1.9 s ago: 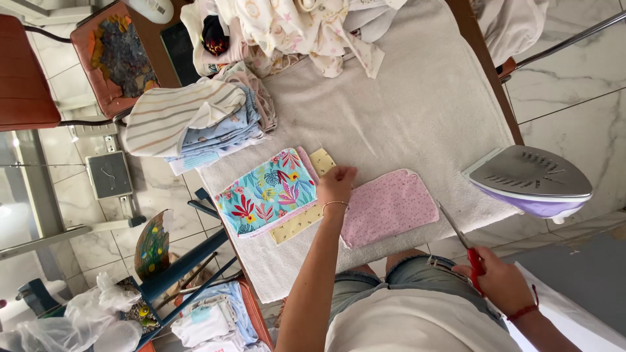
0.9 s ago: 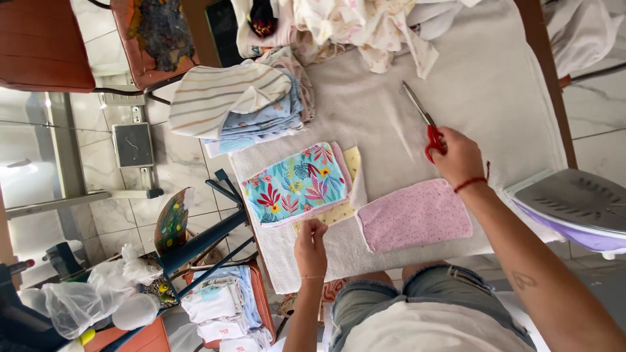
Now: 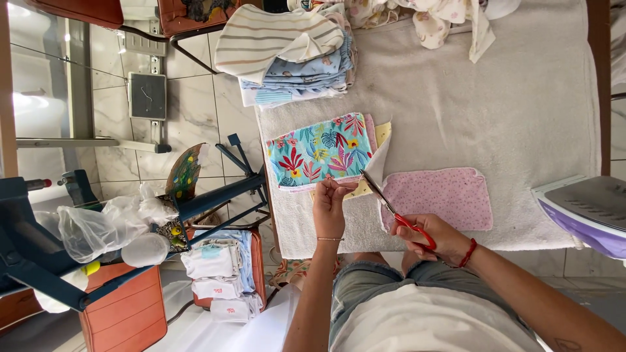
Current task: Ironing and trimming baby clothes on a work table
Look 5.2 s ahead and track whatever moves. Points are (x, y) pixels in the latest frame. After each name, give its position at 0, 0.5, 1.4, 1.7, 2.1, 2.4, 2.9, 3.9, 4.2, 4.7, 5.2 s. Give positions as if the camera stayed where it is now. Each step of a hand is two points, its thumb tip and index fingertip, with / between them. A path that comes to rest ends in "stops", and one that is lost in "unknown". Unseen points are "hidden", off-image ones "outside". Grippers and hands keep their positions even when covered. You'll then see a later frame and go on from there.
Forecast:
red-handled scissors: (397, 216) (398, 220) (402, 229) (376, 237) (349, 225) (358, 231) (421, 207) (432, 151) (433, 151) (438, 94) (437, 98)
left hand: (341, 187)/(338, 189) (350, 192)/(348, 195) (327, 214)/(302, 203) (312, 214)/(310, 215) (306, 214)/(306, 214) (269, 237)/(263, 230) (361, 153)/(363, 147) (403, 114)/(398, 107) (399, 107)/(391, 102) (251, 241)/(249, 235) (360, 208)/(361, 177)
right hand: (398, 228)/(391, 231) (399, 230)/(392, 235) (404, 247)/(399, 243) (378, 254)/(376, 250) (350, 244)/(353, 238) (362, 255)/(362, 246) (412, 228)/(412, 219) (432, 171)/(433, 159) (427, 175)/(433, 163) (445, 117)/(443, 108) (478, 196)/(481, 196)

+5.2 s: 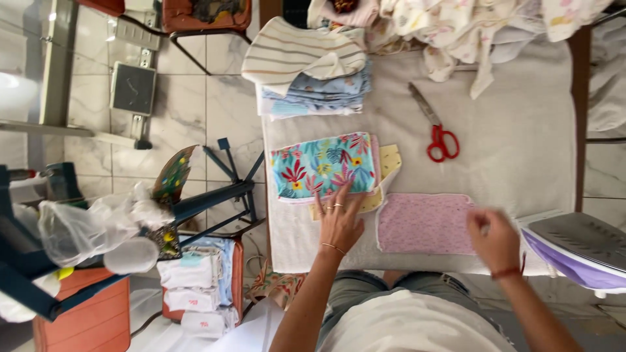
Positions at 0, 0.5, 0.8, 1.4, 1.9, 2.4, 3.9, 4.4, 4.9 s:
purple and white iron: (579, 248) (587, 247) (536, 258) (479, 250) (482, 247) (464, 241) (427, 225) (428, 239) (444, 212)
yellow patterned cloth with white back: (372, 198) (376, 187) (366, 197) (366, 197) (354, 202) (338, 206) stops
left hand: (359, 223)/(365, 192) (377, 201)/(382, 201) (458, 190)/(459, 190) (471, 188)/(465, 186) (420, 200)/(410, 196) (393, 195)/(384, 194) (375, 194)/(375, 193) (372, 199)/(369, 193) (394, 247)/(376, 247)
right hand: (470, 218)/(473, 218) (563, 263)/(575, 264) (546, 275)/(557, 269) (485, 246)/(495, 263) (490, 238)/(496, 258) (471, 255)/(486, 256) (418, 249)/(435, 232) (422, 263)/(434, 247) (444, 228)/(462, 214)

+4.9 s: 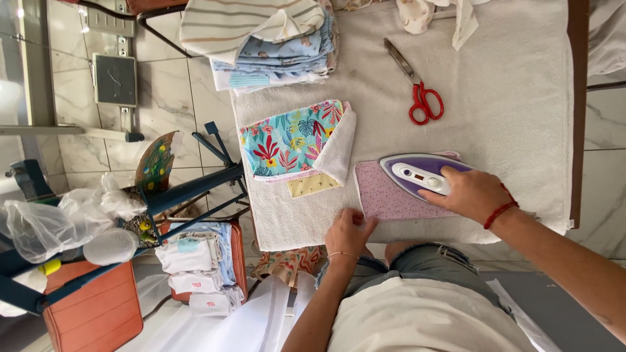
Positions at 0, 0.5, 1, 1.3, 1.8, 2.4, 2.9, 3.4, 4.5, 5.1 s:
red-handled scissors: (417, 82) (417, 82) (417, 82) (414, 85) (424, 265) (416, 258) (416, 258) (536, 137) (543, 137) (543, 137)
purple and white iron: (428, 179) (427, 194) (425, 192) (425, 192) (425, 192) (425, 192) (425, 192) (425, 192) (409, 186) (450, 187)
left hand: (377, 219)/(359, 220) (362, 228)/(357, 230) (350, 230)/(348, 232) (351, 235)/(352, 237) (353, 237)/(354, 239) (351, 237)/(352, 240) (339, 247)/(336, 247) (295, 211)/(293, 208) (312, 207)/(311, 203) (366, 237)/(332, 200)
right hand: (425, 195)/(445, 180) (423, 225)/(428, 203) (422, 121)/(439, 121) (415, 116)/(423, 90) (427, 290)/(433, 287) (413, 279)/(425, 278) (419, 285)/(427, 280) (533, 166)/(537, 149) (393, 194)/(390, 171) (441, 190)/(447, 165)

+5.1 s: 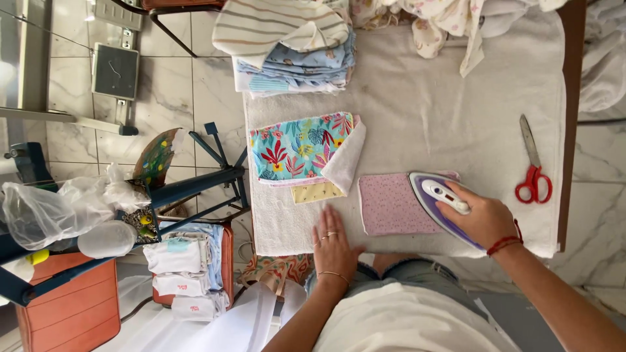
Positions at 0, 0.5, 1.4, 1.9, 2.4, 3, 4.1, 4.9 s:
purple and white iron: (447, 206) (437, 217) (470, 222) (483, 251) (469, 232) (470, 219) (428, 215) (503, 236)
left hand: (364, 249)/(335, 210) (363, 191)/(365, 186) (365, 174)/(363, 174) (451, 174)/(455, 165) (461, 158)/(455, 158) (405, 179)/(394, 173) (392, 173)/(384, 171) (440, 233)/(469, 207)
right hand: (442, 208)/(448, 185) (418, 236)/(412, 213) (456, 230)/(455, 205) (494, 248)/(507, 225) (482, 220)/(489, 211) (475, 204)/(484, 194) (421, 218)/(431, 199) (514, 223)/(519, 213)

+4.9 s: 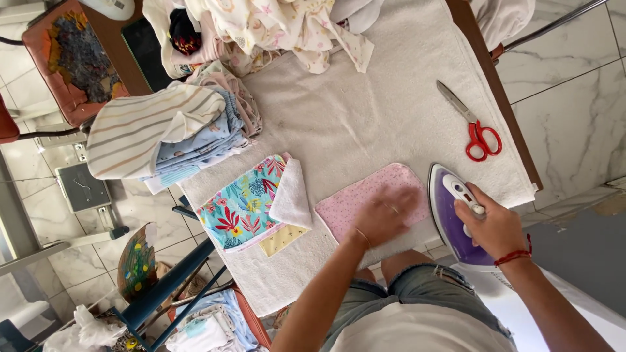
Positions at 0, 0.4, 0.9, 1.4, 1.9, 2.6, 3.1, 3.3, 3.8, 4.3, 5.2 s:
purple and white iron: (461, 215) (461, 212) (420, 206) (397, 230) (483, 210) (480, 198) stops
pink speckled cloth with white back: (370, 202) (370, 202) (370, 202) (370, 202) (377, 210) (377, 211) (387, 222) (367, 204) (363, 208) (364, 209) (472, 296)
left hand: (407, 230)/(420, 197) (399, 208)/(401, 174) (348, 253)/(329, 227) (297, 272)/(300, 253) (354, 238)/(342, 249) (346, 246)/(337, 240) (354, 240)/(344, 241) (365, 238)/(358, 229) (390, 255)/(390, 245) (338, 232)/(330, 222) (358, 248)/(362, 248)
right hand: (459, 205)/(465, 186) (462, 204)/(469, 185) (412, 223)/(404, 194) (373, 250)/(369, 221) (478, 205)/(484, 186) (404, 229)/(406, 228) (431, 247)/(437, 249) (422, 223)/(405, 203) (414, 229)/(386, 222) (386, 193)/(390, 168) (454, 220)/(457, 211)

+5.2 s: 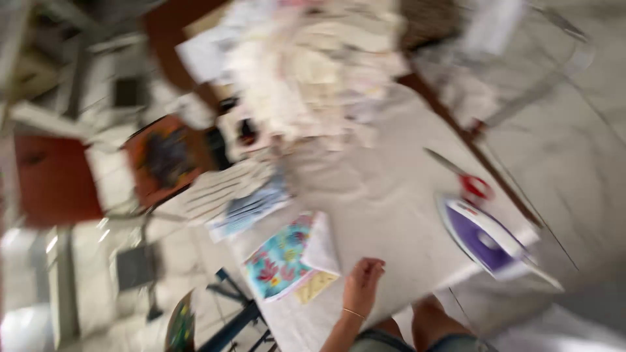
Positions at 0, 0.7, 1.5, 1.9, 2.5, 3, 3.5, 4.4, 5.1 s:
pink speckled cloth with white back: (497, 330) outside outside outside outside outside outside outside outside
left hand: (382, 266)/(386, 267) outside outside outside outside outside outside outside outside
right hand: (463, 250)/(465, 244) outside outside outside outside outside outside outside outside

